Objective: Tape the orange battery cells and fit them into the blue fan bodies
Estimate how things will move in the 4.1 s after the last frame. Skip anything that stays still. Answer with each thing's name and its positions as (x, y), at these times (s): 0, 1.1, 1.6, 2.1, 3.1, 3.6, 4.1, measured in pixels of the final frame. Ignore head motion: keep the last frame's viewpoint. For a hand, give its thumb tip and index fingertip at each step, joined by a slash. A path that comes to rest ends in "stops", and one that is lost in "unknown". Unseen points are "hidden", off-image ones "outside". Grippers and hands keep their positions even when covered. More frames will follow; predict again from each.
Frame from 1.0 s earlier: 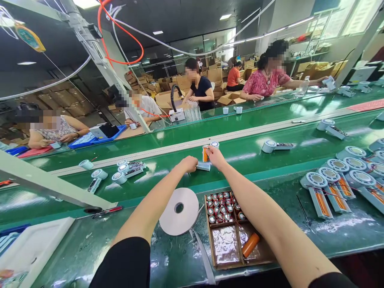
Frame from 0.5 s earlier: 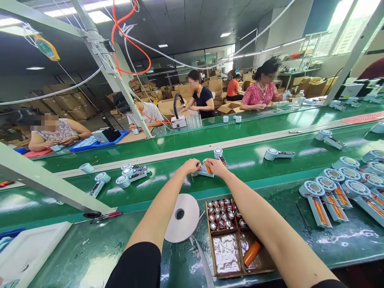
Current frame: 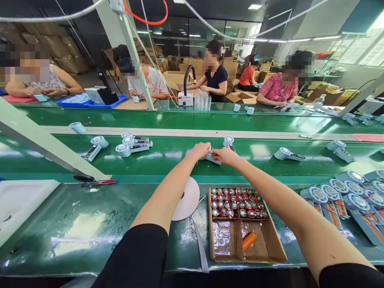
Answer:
orange battery cell: (214, 157) (228, 154) stops
blue fan body: (212, 158) (221, 152) stops
white foam tape roll: (183, 198) (183, 193) (174, 182) hidden (210, 203) (220, 222) (173, 198)
orange battery cell: (248, 241) (248, 241) (248, 241) (253, 241) (273, 228) (314, 231) (355, 247)
left hand: (212, 150)/(208, 149) (198, 202)/(201, 182) (196, 228)/(187, 196) unknown
right hand: (216, 157)/(215, 156) (279, 217)/(269, 211) outside/(226, 254) (259, 242)/(256, 242) (276, 246)/(274, 203) (332, 229)/(344, 208) (352, 245)/(367, 228)

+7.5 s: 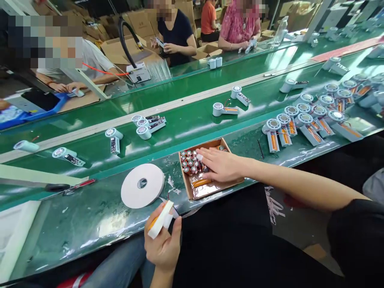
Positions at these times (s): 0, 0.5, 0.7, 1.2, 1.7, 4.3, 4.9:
orange battery cell: (158, 220) (175, 204) (185, 206) (189, 195) (193, 200) hidden (196, 139)
cardboard box of orange batteries: (210, 169) (203, 169) (204, 168) (227, 159) (220, 166) stops
left hand: (178, 215)/(174, 215) (190, 204)/(190, 208) (201, 200)/(199, 204) (201, 194)/(201, 196) (202, 218)/(207, 204) (104, 183)/(108, 177) (101, 177)/(104, 174)
right hand: (197, 172)/(194, 154) (191, 152)/(191, 149) (204, 144)/(207, 139) (230, 192)/(227, 191) (203, 206)/(200, 189) unknown

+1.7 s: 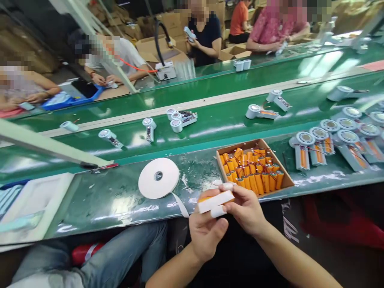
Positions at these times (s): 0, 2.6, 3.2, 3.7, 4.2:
orange battery cell: (213, 201) hidden (219, 140) stops
left hand: (221, 222)/(227, 208) (128, 165)/(132, 161) (126, 159)/(128, 157) (128, 160)/(130, 158) (130, 160)/(130, 159)

